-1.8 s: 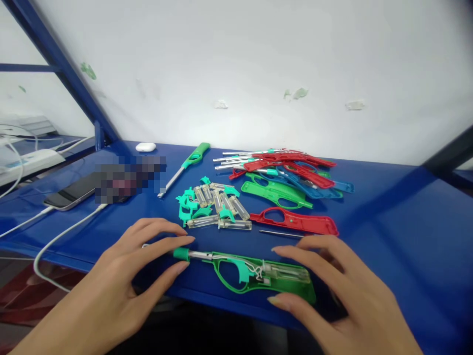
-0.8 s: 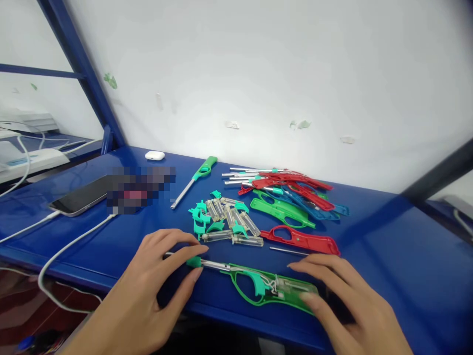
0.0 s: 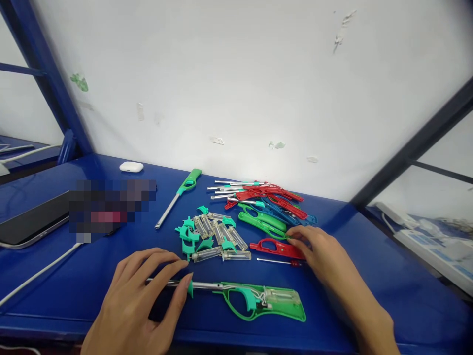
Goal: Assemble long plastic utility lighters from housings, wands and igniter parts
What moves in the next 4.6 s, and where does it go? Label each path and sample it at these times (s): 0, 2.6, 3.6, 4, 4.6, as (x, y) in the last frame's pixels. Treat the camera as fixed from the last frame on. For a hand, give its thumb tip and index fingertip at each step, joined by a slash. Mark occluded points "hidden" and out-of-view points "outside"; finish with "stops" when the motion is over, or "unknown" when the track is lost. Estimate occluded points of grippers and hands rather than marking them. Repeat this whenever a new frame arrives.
green housing half: (269, 222) (269, 300) stops
left hand: (183, 277)/(190, 268) (208, 285)/(220, 280) (208, 286)/(218, 286) (209, 287)/(218, 286) (209, 283)/(232, 283)
right hand: (293, 238)/(285, 236) (300, 318)/(285, 288) (293, 318)/(283, 288) stops

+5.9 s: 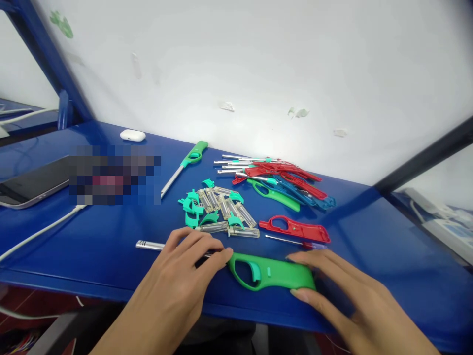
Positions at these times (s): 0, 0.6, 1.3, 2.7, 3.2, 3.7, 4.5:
green lighter body with metal wand: (250, 272) (254, 265) (253, 267) (254, 273) (252, 270) (254, 268) (259, 274)
green housing half: (273, 273) (272, 264) (269, 278) (270, 281) (267, 277) (271, 276) (281, 277)
left hand: (211, 256)/(237, 256) (203, 259)/(236, 244) (223, 259)/(239, 259) (235, 269)/(242, 262) (238, 268)/(243, 251) (218, 252)/(232, 244) (215, 262)/(233, 256)
right hand: (298, 285)/(288, 258) (270, 275)/(266, 258) (270, 292)/(262, 263) (268, 287)/(262, 260) (275, 283)/(267, 268) (285, 281)/(277, 266) (287, 272)/(275, 259)

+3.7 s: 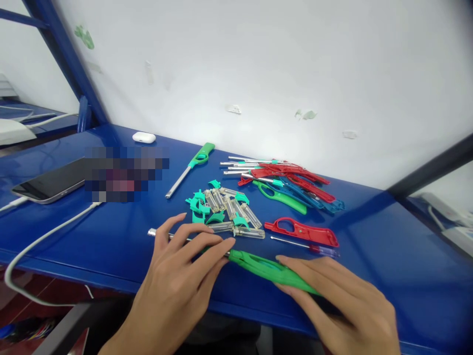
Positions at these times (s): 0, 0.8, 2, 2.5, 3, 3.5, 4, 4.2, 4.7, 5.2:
green lighter body with metal wand: (259, 266) (263, 273) (264, 278) (264, 276) (266, 285) (262, 282) (263, 284) (266, 285) (272, 283) (273, 287)
green housing half: (275, 275) (285, 277) (279, 278) (277, 272) (280, 278) (287, 273) (293, 282) (299, 280) (284, 287) (278, 289)
left hand: (223, 249)/(237, 242) (220, 259)/(238, 253) (228, 268)/(245, 254) (236, 273)/(250, 260) (238, 286)/(251, 274) (229, 283)/(248, 281) (246, 287)/(255, 273) (240, 277)/(254, 274) (224, 283)/(254, 273) (247, 276)/(264, 280)
right hand: (290, 281)/(282, 266) (292, 273)/(280, 259) (279, 288)/(278, 268) (286, 274)/(280, 260) (285, 278)/(279, 261) (281, 285)/(264, 268) (296, 289)/(264, 271) (288, 289)/(262, 262) (281, 282)/(267, 274) (284, 284)/(267, 280)

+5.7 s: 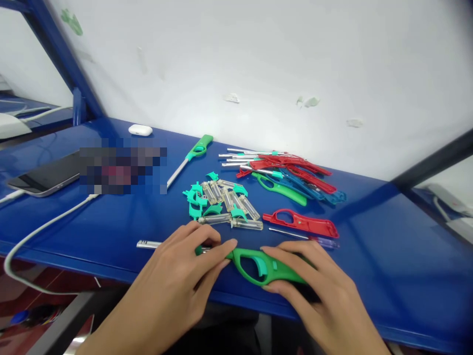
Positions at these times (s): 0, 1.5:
green lighter body with metal wand: (255, 268) (262, 283)
green housing half: (276, 270) (287, 289)
left hand: (222, 255)/(241, 247) (208, 264)/(246, 255)
right hand: (270, 278)/(263, 254) (280, 294)/(268, 264)

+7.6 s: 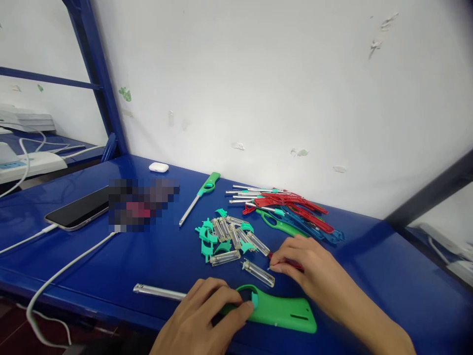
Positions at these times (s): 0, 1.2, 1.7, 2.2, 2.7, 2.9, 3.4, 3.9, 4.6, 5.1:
small screwdriver with purple handle: (302, 283) (302, 283) (302, 283) (302, 283) (302, 283) (302, 283) (302, 283) (302, 283) (357, 277) (376, 288)
left hand: (233, 315)/(252, 307) (223, 313)/(250, 306) (221, 312)/(252, 305) (222, 312)/(254, 306) (220, 310)/(253, 305) (220, 308)/(253, 305) (222, 310)/(255, 307) (219, 310)/(252, 304) (231, 315)/(252, 307) (229, 316)/(251, 303)
right hand: (272, 265)/(270, 271) (315, 299)/(319, 314) (310, 298)/(319, 318) (310, 296)/(320, 316) (307, 295)/(319, 314) (306, 291)/(315, 310) (306, 293)/(316, 314) (339, 276)/(330, 278) (366, 286)/(368, 277) (382, 285)/(376, 273)

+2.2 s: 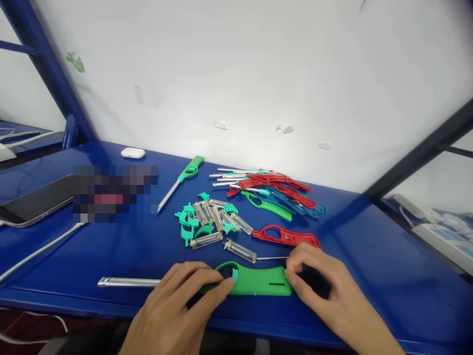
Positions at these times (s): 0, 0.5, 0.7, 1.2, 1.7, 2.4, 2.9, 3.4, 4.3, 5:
small screwdriver with purple handle: (279, 258) (279, 258) (279, 258) (279, 258) (279, 258) (333, 245) (351, 251) (343, 258) hidden (330, 255)
right hand: (288, 267)/(296, 284) (285, 266)/(295, 281) (285, 262)/(292, 278) (284, 264)/(293, 282) (316, 246)/(308, 249) (340, 252)/(343, 244) (353, 250)/(348, 240) (346, 257)/(343, 243) (327, 263)/(323, 246) (321, 260)/(340, 237)

